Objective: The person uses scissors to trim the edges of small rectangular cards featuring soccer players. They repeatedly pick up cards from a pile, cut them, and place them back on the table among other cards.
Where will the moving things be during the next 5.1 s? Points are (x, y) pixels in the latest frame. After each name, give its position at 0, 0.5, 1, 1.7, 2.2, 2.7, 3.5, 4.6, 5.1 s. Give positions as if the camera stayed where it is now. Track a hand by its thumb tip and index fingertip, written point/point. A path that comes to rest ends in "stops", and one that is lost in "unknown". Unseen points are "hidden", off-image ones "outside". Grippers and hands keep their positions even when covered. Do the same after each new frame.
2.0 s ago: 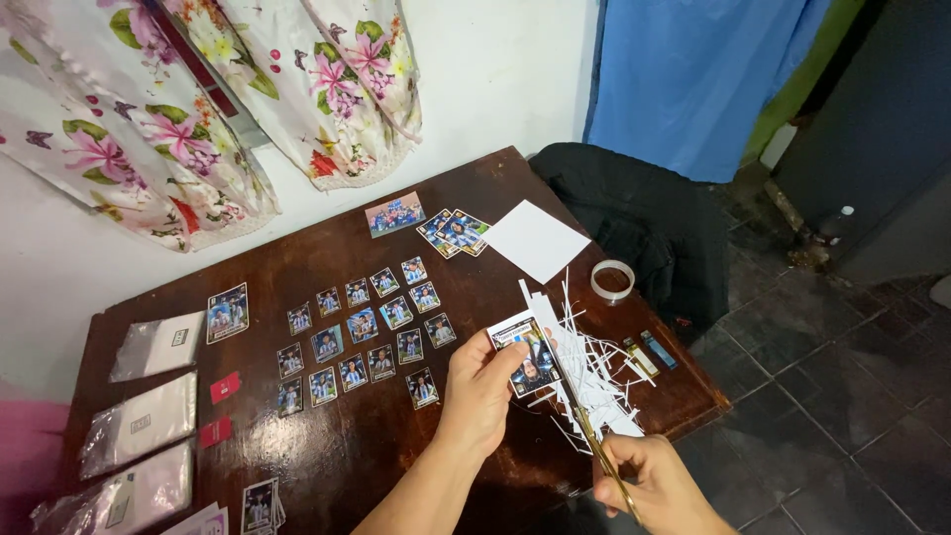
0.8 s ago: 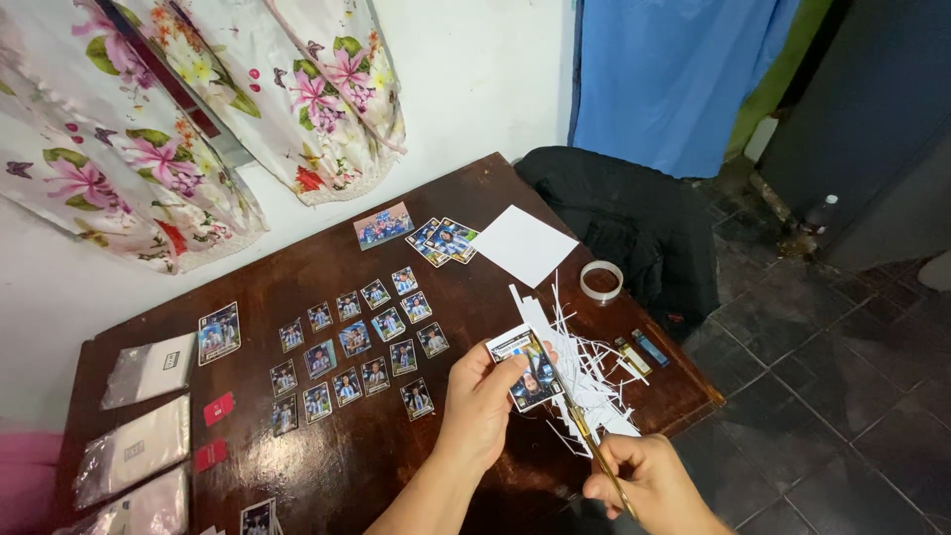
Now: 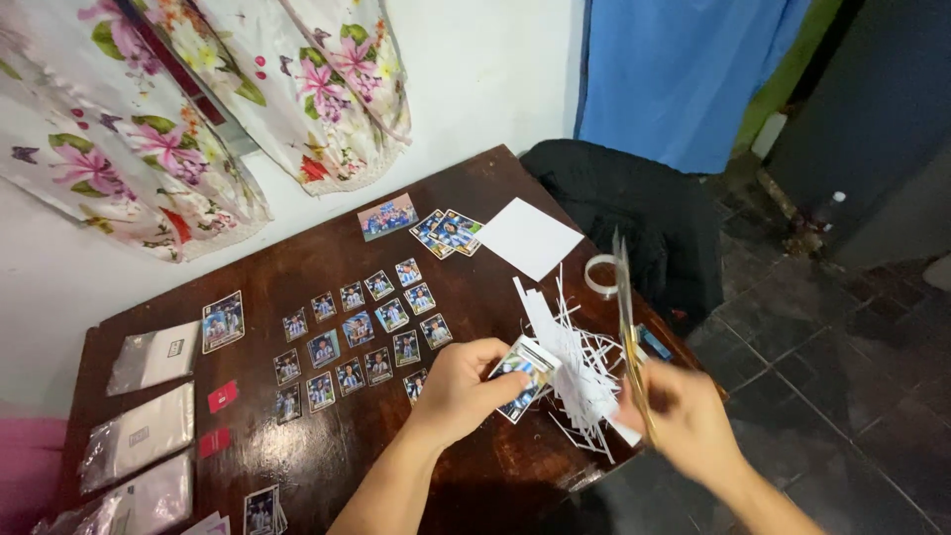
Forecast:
gold-handled scissors: (629, 339) (578, 378) (576, 405) (585, 399) (588, 399) (588, 402) (597, 399) hidden hidden
soccer player card: (522, 379) (491, 343) (507, 345) (521, 349) (525, 349) (522, 351) (536, 346) (409, 397) (409, 397)
left hand: (519, 374)/(521, 370) (501, 337)/(501, 340) (509, 332)/(506, 340) (525, 335)/(523, 342) (528, 336)/(524, 343) (525, 336)/(521, 344) (535, 337)/(535, 341) (423, 395)/(414, 385) (324, 447)/(312, 446)
right hand: (610, 417)/(628, 412) (579, 438)/(592, 444) (598, 467)/(606, 477) (606, 457)/(609, 472) (609, 460)/(612, 472) (602, 460)/(614, 473) (599, 455)/(619, 468) unknown

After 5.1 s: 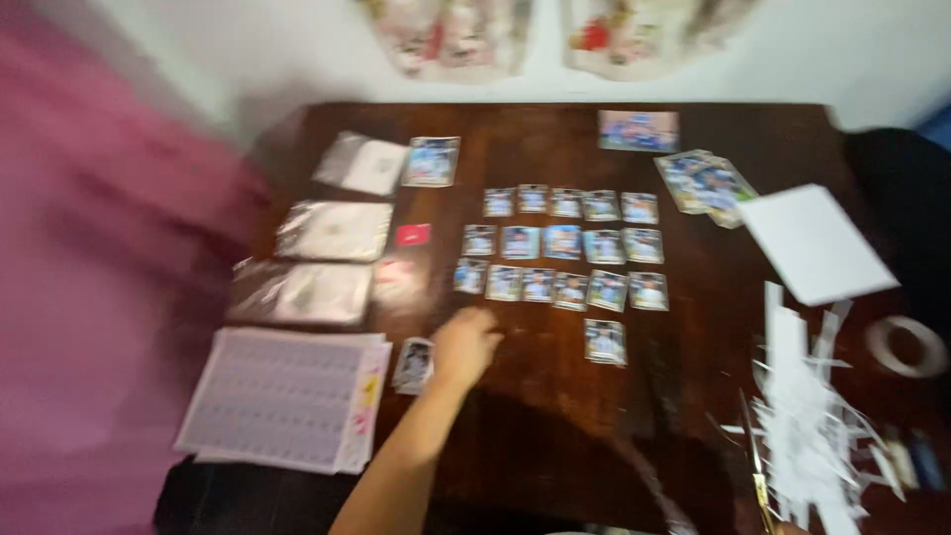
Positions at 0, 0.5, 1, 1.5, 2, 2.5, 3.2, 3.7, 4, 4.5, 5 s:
gold-handled scissors: hidden (644, 425) (612, 415) (588, 408) (594, 381) (599, 399) (605, 345) (621, 397) (604, 376) (571, 428) (572, 422)
soccer player card: (415, 361) (427, 356) (455, 335) (497, 376) (507, 426) (483, 393) (518, 428) (530, 474) (530, 440) (480, 383) (489, 379)
left hand: (494, 338)/(484, 331) (435, 371)/(408, 362) (457, 349)/(465, 349) (507, 384)/(518, 377) (515, 442)/(527, 439) (513, 398)/(518, 389) (518, 422)/(514, 420) (528, 466)/(499, 459) (538, 438)/(537, 431) (497, 368)/(504, 347) (505, 367)/(512, 353)

